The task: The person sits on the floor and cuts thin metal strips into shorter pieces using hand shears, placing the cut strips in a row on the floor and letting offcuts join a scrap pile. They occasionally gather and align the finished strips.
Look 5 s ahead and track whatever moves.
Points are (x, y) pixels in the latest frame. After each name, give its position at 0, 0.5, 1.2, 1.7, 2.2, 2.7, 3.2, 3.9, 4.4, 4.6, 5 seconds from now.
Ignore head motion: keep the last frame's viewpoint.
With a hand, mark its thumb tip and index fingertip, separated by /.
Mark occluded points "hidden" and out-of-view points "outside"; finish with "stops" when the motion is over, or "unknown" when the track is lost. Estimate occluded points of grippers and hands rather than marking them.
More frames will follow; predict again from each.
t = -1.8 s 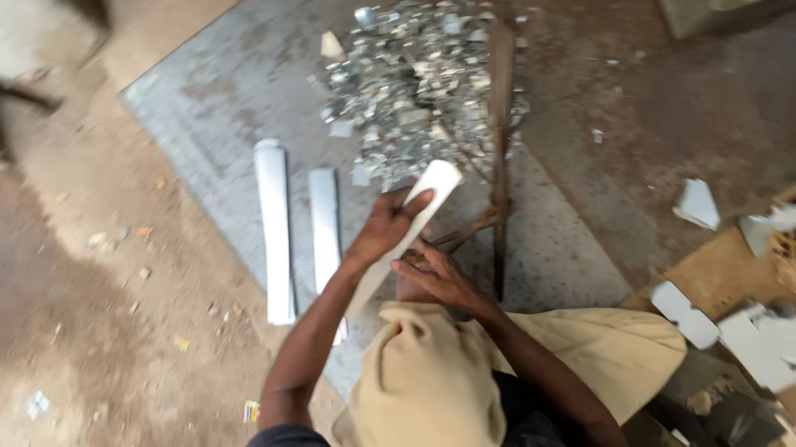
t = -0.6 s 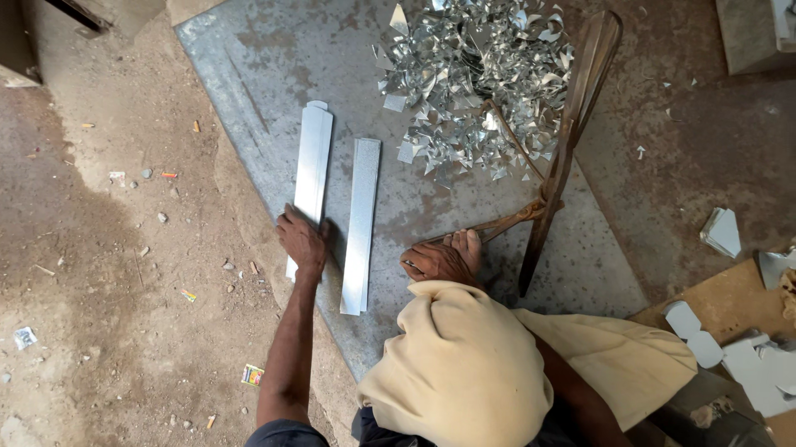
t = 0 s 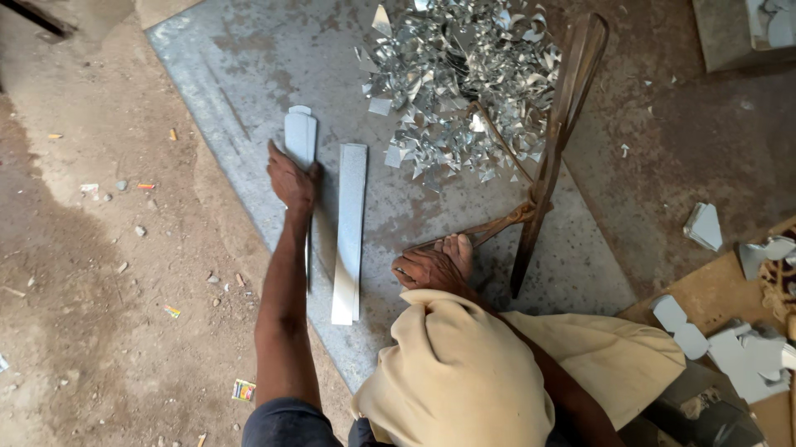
bunch of thin metal strips: (350, 233) (348, 231) (338, 242) (348, 217) (396, 209) (407, 209) stops
single galvanized metal strip: hidden hidden hidden (344, 226) (392, 224) (409, 221) (412, 224) (409, 225) (410, 226) (409, 226) (403, 223)
small bunch of flexible metal strips: hidden hidden hidden hidden (349, 239) (349, 235) (344, 238) (337, 230) (337, 229) (338, 228) (342, 221)
left hand: (322, 165)/(256, 132) (375, 193)/(329, 171) (353, 210)/(336, 214) (338, 195)/(341, 193) (363, 195)/(349, 187) (364, 222)/(335, 220) (359, 230)/(330, 230) (339, 220)/(333, 214) (334, 216)/(332, 206) (338, 217)/(334, 205) (346, 212)/(348, 195)
right hand: (387, 280)/(394, 266) (381, 268)/(385, 259) (391, 277)/(399, 264) (373, 251)/(372, 229) (381, 229)/(379, 215) (401, 231)/(397, 218) (401, 234)/(398, 221) (405, 239)/(400, 226) stops

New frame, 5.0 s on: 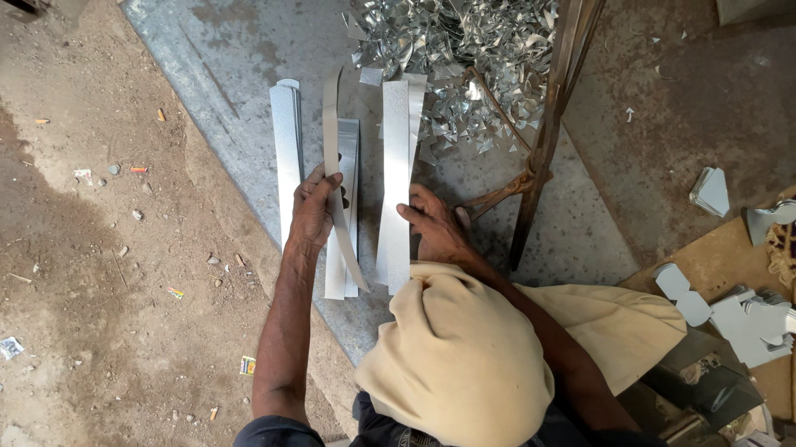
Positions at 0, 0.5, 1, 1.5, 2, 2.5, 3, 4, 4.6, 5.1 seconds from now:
bunch of thin metal strips: (404, 180) (408, 163) (385, 166) (416, 140) (385, 153) (328, 135) (344, 123) (415, 96) (449, 105) (451, 172)
single galvanized metal strip: (397, 186) (406, 170) (381, 181) (383, 168) stops
small bunch of flexible metal strips: (335, 189) (305, 193) (331, 203) (308, 203) (312, 182) hidden hidden hidden hidden hidden
left hand: (341, 180)/(343, 162) (320, 184)/(310, 169) (350, 200)/(322, 191) (318, 198)/(313, 196) (315, 176)/(316, 162) (339, 149)/(338, 128) (283, 21)/outside outside outside (555, 175)/(532, 169)
right hand: (398, 208)/(394, 195) (408, 182)/(404, 171) (381, 202)/(384, 178) (418, 148)/(412, 150) (396, 165)/(388, 157) (330, 222)/(362, 158) (396, 219)/(403, 163) (458, 254)/(444, 230) (461, 243)/(456, 216) (561, 202)/(595, 143)

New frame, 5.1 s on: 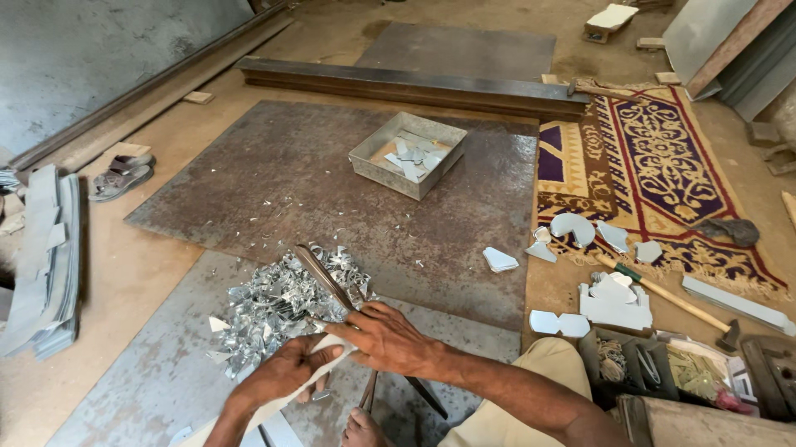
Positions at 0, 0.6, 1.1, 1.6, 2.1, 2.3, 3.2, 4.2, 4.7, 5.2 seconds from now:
bunch of thin metal strips: (274, 400) (288, 406) (287, 386) (267, 373) (248, 379) (244, 389) (292, 406) (237, 354) (283, 339) (292, 336)
left hand: (339, 349)/(340, 355) (342, 363)/(350, 365) (339, 358)/(342, 347) (326, 358)/(327, 340) (320, 363)/(320, 337) (317, 368)/(322, 348) (340, 368)/(348, 368) (299, 310)/(297, 308) (295, 291)/(306, 288) (306, 293)/(314, 288)
right hand: (355, 359)/(328, 322) (363, 359)/(344, 337) (355, 352)/(337, 324) (357, 334)/(345, 352) (353, 346)/(340, 354) (353, 340)/(343, 355) (361, 362)/(343, 340) (413, 384)/(416, 364) (426, 413)/(430, 416) (415, 407)/(417, 392)

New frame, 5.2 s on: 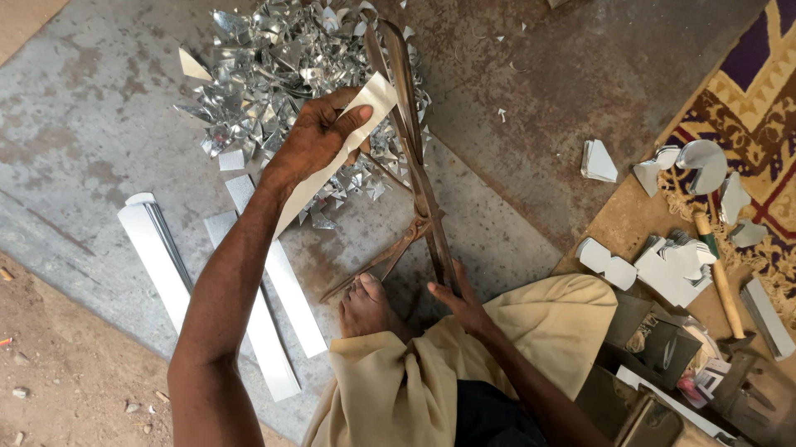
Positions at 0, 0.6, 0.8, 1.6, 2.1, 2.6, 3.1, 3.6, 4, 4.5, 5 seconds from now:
large iron hand shears: (417, 164) (420, 159) (419, 159) (420, 156) (418, 152) (417, 157) (415, 189) (413, 172) (412, 156) stops
bunch of thin metal strips: (328, 164) (327, 157) (328, 158) (297, 142) (279, 120) (266, 120) (248, 129) (295, 148) (334, 265) (292, 330) (338, 291)
left hand: (370, 110)/(380, 99) (370, 108)/(377, 94) (371, 108)/(379, 95) (371, 101)/(377, 96) (369, 108)/(375, 101) (367, 116)/(380, 106) (369, 127)/(369, 116) (364, 122)/(365, 112) (369, 213)/(367, 208) (334, 269)/(327, 245) (347, 253)/(360, 257)
right hand: (435, 284)/(438, 262) (437, 284)/(445, 260) (440, 284)/(444, 265) (431, 276)/(432, 272) (431, 279)/(432, 274) (435, 286)/(435, 266) (441, 292)/(440, 282) unknown

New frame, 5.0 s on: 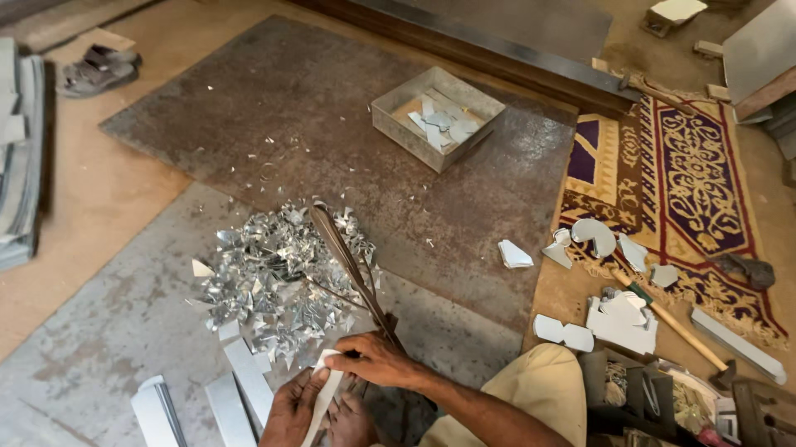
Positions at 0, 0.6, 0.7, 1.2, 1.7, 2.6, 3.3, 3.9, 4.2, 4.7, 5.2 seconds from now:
bunch of thin metal strips: (321, 410) (339, 399) (338, 401) (329, 385) (339, 372) (320, 353) (320, 367) outside outside stops
bunch of thin metal strips: (230, 416) (230, 416) (230, 416) (230, 416) (230, 416) (230, 416) (230, 416) (230, 416) (230, 416) outside outside
left hand: (324, 374)/(337, 378) (338, 370)/(348, 373) (339, 371)/(346, 372) (322, 381)/(316, 368) (328, 371)/(338, 370) (317, 354)/(326, 352) (300, 445)/(276, 405) outside outside outside/(253, 439) outside
right hand: (332, 362)/(340, 368) (352, 381)/(370, 372) (352, 380)/(365, 375) (370, 353)/(375, 364) (376, 333)/(367, 336) (347, 324)/(343, 325) (344, 317)/(341, 320) outside outside stops

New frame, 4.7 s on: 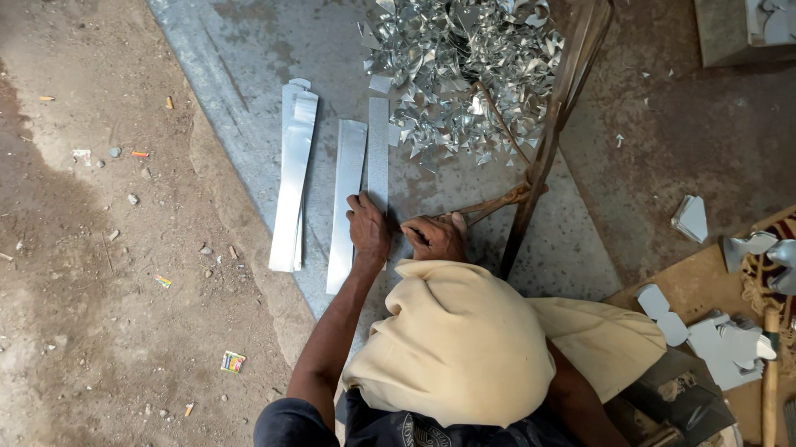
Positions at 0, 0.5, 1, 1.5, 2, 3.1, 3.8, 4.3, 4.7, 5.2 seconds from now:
bunch of thin metal strips: (346, 206) (346, 207) (342, 208) (332, 208) (344, 206) (408, 84) (458, 108) (446, 119) (451, 133) (454, 131)
left hand: (381, 215)/(363, 189) (361, 204)/(331, 196) (354, 207)/(326, 203) (349, 205)/(322, 199) (353, 218)/(325, 205) (418, 110)/(420, 86) (439, 151)/(449, 112) (423, 59)/(429, 28) (432, 36)/outside (431, 3)/outside
right hand: (398, 225)/(401, 225) (399, 226)/(401, 226) (399, 227)/(401, 229) (400, 228)/(401, 229) (400, 229)/(403, 232) (402, 204)/(427, 154) (455, 217)/(441, 191) (474, 222)/(466, 201) (478, 229)/(480, 204) (496, 287)/(481, 252)

